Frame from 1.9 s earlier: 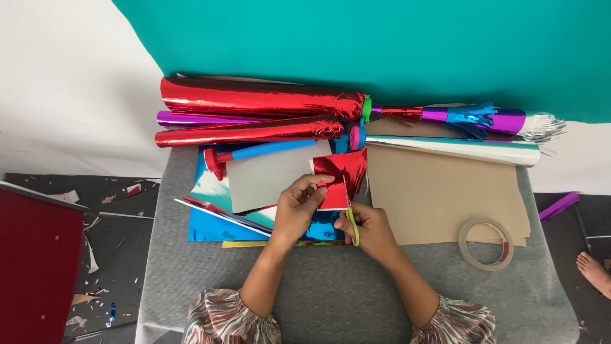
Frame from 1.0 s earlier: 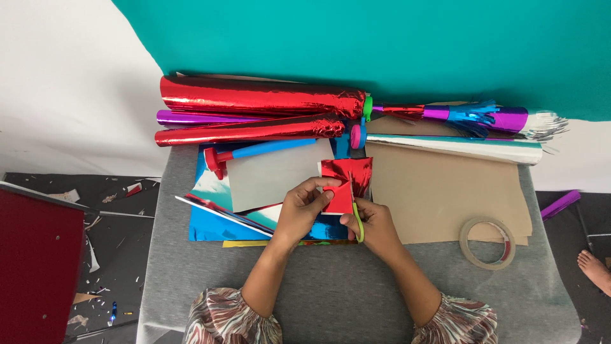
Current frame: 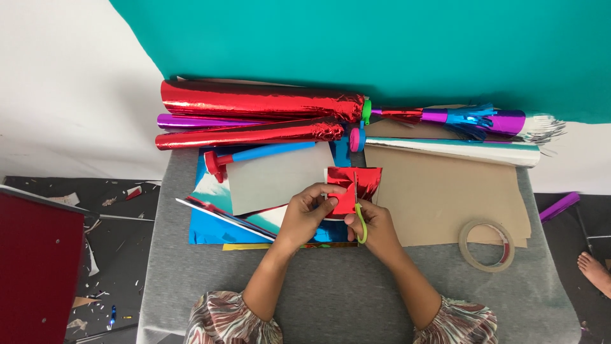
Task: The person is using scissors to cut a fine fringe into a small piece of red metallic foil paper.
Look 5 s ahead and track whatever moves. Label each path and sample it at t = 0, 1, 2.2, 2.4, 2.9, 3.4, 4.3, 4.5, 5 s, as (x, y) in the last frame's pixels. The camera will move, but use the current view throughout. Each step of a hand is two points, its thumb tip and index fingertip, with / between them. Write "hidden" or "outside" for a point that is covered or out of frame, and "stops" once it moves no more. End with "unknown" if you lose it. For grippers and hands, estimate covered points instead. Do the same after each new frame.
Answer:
small red metallic foil piece: (351, 188) (355, 191) (321, 171) (322, 171) (319, 171) (325, 174) (332, 181) (333, 181) (336, 183)
scissors with lime green handles: (358, 209) (360, 208) (342, 222) (343, 221) (341, 219) (343, 218) (347, 217) stops
left hand: (336, 199)/(344, 190) (340, 202)/(347, 194) (311, 182)/(321, 172) (312, 183)/(322, 173) (311, 182)/(318, 172) (316, 184)/(322, 174) (323, 190)/(331, 181) (323, 189)/(330, 182) (326, 194)/(331, 185)
right hand: (345, 214)/(345, 221) (346, 212)/(349, 221) (329, 239)/(336, 237) (329, 237)/(338, 236) (327, 231)/(339, 237) (328, 228)/(339, 234) (331, 225)/(341, 232) stops

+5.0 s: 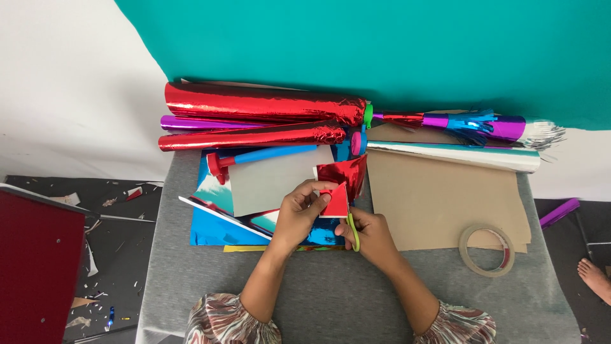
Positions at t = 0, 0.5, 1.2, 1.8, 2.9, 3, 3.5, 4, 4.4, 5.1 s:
small red metallic foil piece: (339, 185) (344, 188) (348, 190) (352, 193) (357, 196) (356, 195) (325, 177) stops
scissors with lime green handles: (350, 219) (353, 217) (356, 215) (357, 214) (361, 212) (361, 212) (345, 223) stops
left hand: (329, 196)/(334, 187) (333, 199)/(339, 190) (336, 201)/(342, 193) (338, 203)/(344, 194) (341, 206)/(351, 197) (341, 206)/(351, 197) (317, 188)/(323, 179) (313, 186)/(323, 177) (315, 186)/(323, 178) (319, 187)/(326, 178)
right hand: (334, 224)/(342, 232) (337, 223)/(340, 225) (342, 219)/(342, 218) (343, 219)/(344, 222) (346, 217)/(348, 222) (345, 217)/(347, 221) (336, 238)/(337, 238) (329, 240)/(336, 240) (329, 241)/(337, 240) (330, 237)/(341, 238)

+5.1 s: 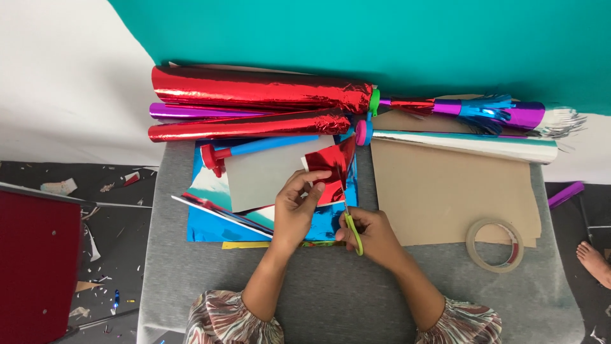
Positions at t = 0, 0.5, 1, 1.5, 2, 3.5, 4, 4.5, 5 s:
small red metallic foil piece: (328, 172) (334, 176) (338, 179) (343, 182) (349, 186) (356, 190) (356, 190) (329, 173) (322, 171)
scissors with lime green handles: (348, 220) (352, 219) (354, 218) (357, 215) (360, 213) (364, 209) (364, 209) (350, 220) (347, 221)
left hand: (322, 183)/(329, 173) (327, 185)/(335, 176) (331, 189)/(338, 181) (334, 193)/(341, 185) (340, 196)/(346, 186) (347, 203)/(353, 193) (346, 202)/(352, 193) (320, 184)/(330, 173) (317, 181)/(327, 171)
right hand: (332, 234)/(344, 235) (336, 230)/(348, 233) (337, 227)/(349, 233) (341, 225)/(351, 232) (342, 221)/(350, 229) (349, 215)/(352, 221) (347, 215)/(352, 222) (339, 234)/(341, 234) (331, 238)/(340, 237)

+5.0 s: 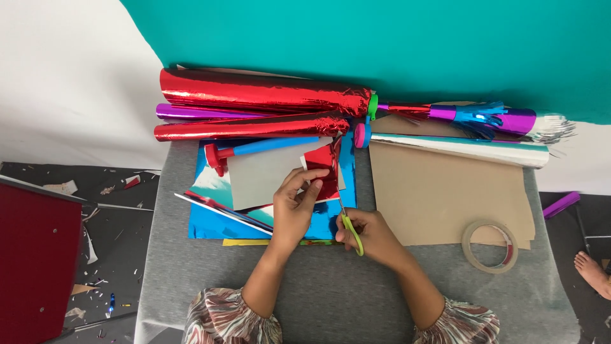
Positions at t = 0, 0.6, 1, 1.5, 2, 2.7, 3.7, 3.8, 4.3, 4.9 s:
small red metallic foil piece: (323, 170) (323, 170) (322, 170) (327, 174) (331, 178) (339, 183) (343, 186) (344, 187) (348, 189) (351, 190)
scissors with lime green handles: (347, 220) (345, 219) (344, 218) (346, 217) (347, 217) (350, 215) (354, 213) stops
left hand: (317, 180)/(327, 170) (317, 180)/(324, 170) (317, 179)/(324, 169) (323, 183)/(329, 173) (327, 187)/(333, 177) (333, 193)/(338, 183) (337, 197)/(344, 187) (337, 196)/(344, 187) (341, 199)/(347, 191) (342, 201)/(348, 191)
right hand: (331, 237)/(340, 236) (330, 233)/(341, 236) (330, 231)/(342, 236) (330, 229)/(343, 235) (331, 227)/(343, 233) (334, 223)/(344, 231) (338, 220)/(340, 220) (338, 220)/(340, 219) (341, 217)/(344, 224) (342, 217)/(345, 223)

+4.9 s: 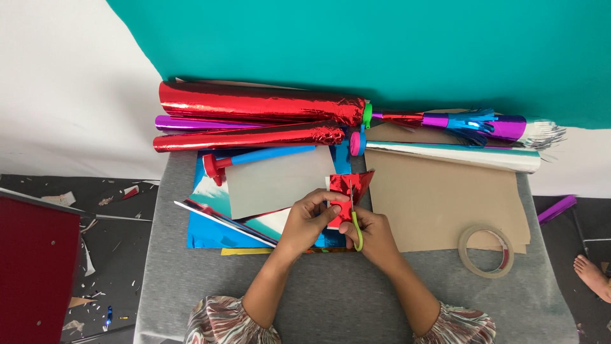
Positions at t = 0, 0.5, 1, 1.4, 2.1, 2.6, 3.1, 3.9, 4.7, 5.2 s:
small red metallic foil piece: (347, 196) (349, 197) (350, 197) (309, 173) (318, 178) (323, 180) (326, 183) (334, 189) (343, 194) (347, 195)
scissors with lime green handles: (354, 217) (356, 216) (356, 217) (339, 230) (342, 226) (343, 226) (345, 224) (348, 222) (351, 220) (354, 218)
left hand: (339, 207)/(345, 197) (341, 209)/(347, 200) (340, 210)/(347, 201) (307, 185)/(313, 174) (315, 188)/(320, 177) (319, 189)/(324, 181) (323, 193)/(327, 188) (329, 198)/(330, 193) (337, 203)/(340, 196) (341, 205)/(344, 198)
right hand: (340, 223)/(343, 229) (340, 222)/(344, 227) (340, 222)/(343, 227) (325, 247)/(334, 247) (327, 238)/(341, 243) (327, 236)/(341, 242) (328, 235)/(341, 240) (331, 231)/(342, 237) (335, 228)/(342, 232) (339, 225)/(340, 224)

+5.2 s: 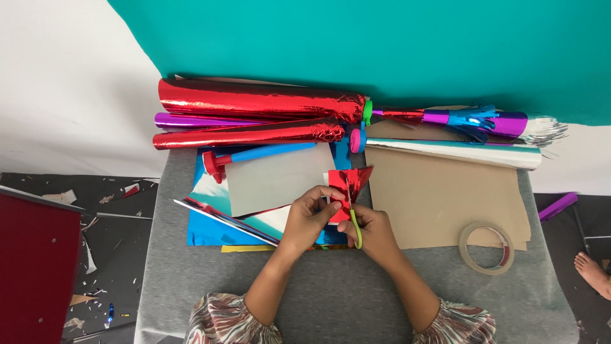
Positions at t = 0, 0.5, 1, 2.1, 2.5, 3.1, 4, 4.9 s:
small red metallic foil piece: (347, 192) (349, 193) (350, 195) (317, 176) (321, 178) (327, 180) (333, 185) (341, 189)
scissors with lime green handles: (353, 215) (355, 212) (354, 212) (340, 224) (339, 224) (342, 222) (344, 220) (349, 217)
left hand: (340, 202)/(343, 195) (344, 204)/(347, 197) (344, 205)/(348, 198) (314, 186)/(321, 177) (318, 188)/(320, 178) (322, 189)/(325, 179) (329, 194)/(331, 187) (336, 199)/(339, 192)
right hand: (338, 222)/(340, 221) (341, 217)/(343, 223) (340, 218)/(343, 223) (324, 238)/(336, 241) (323, 236)/(337, 239) (325, 232)/(338, 238) (328, 228)/(341, 235) (333, 225)/(340, 229)

